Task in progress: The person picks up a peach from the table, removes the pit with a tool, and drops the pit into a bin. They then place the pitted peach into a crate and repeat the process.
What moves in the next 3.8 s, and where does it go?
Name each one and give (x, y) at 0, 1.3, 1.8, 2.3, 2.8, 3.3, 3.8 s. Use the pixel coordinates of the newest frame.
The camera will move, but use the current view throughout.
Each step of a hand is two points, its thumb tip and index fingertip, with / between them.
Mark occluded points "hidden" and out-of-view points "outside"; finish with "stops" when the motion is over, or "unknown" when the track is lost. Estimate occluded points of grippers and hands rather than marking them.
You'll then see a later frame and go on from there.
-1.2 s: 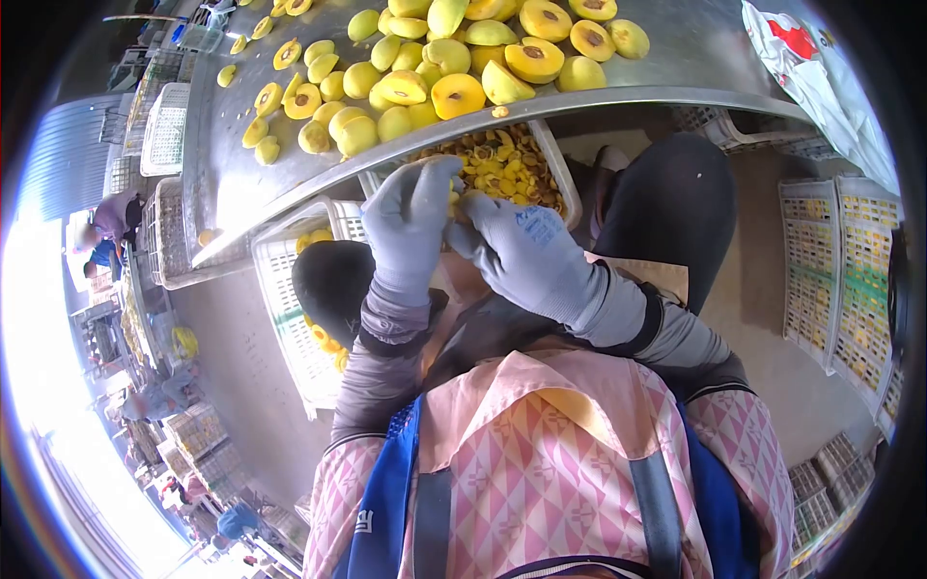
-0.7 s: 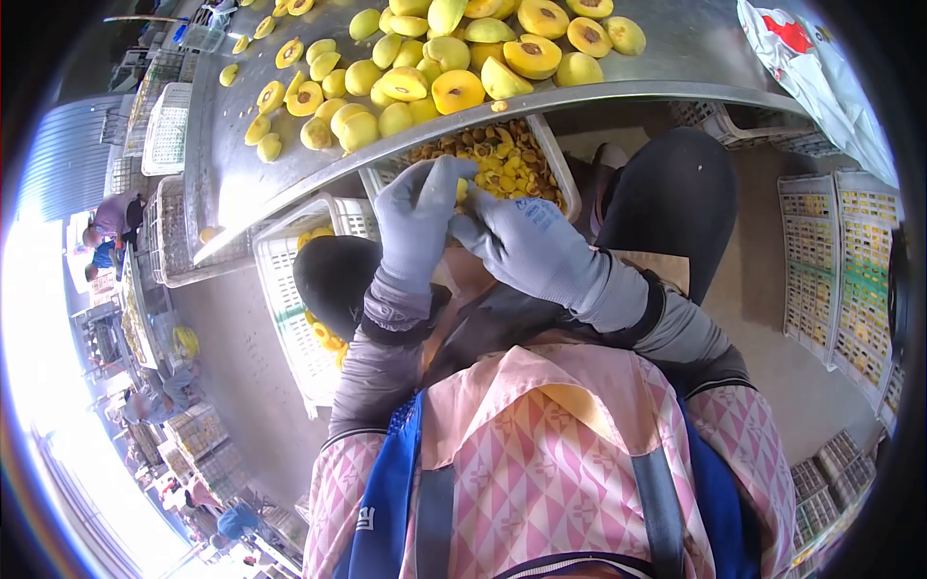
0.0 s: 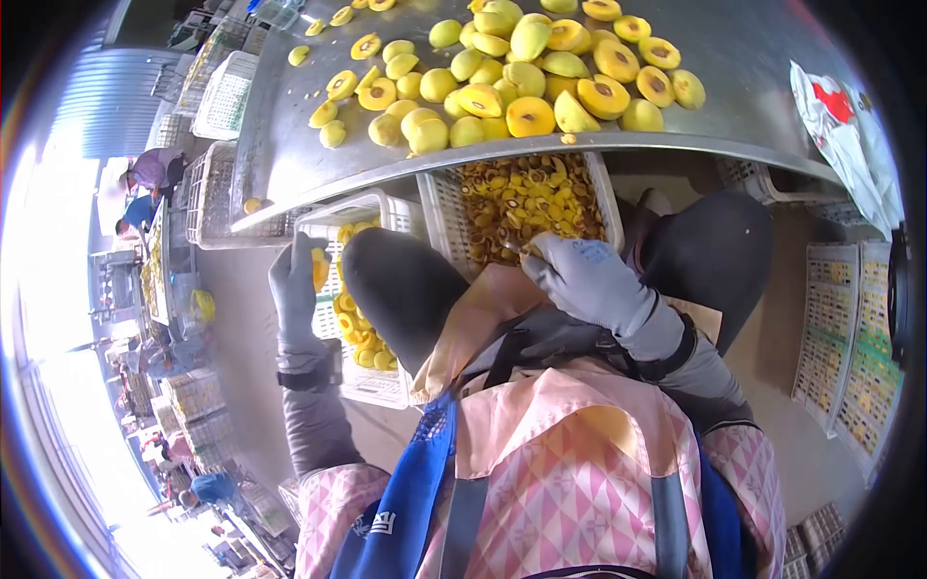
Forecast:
yellow peach half: (385, 130) (488, 192) (492, 193) (499, 202) (503, 206) (516, 208) (524, 204)
small metal pitting tool: (521, 250) (512, 197) (514, 199) (514, 209) (514, 218) (518, 225) hidden
left hand: (309, 243)/(319, 246) (509, 186)/(492, 176) (492, 181)/(492, 174) (510, 183)/(504, 177) (462, 161)/(509, 169) (486, 154)/(528, 186) (498, 168)/(526, 179)
right hand: (530, 263)/(542, 254) (516, 224)/(527, 204) (516, 227)/(533, 211) (518, 240)/(529, 208) (516, 243)/(530, 226) (519, 251)/(528, 233) (525, 241)/(530, 230)

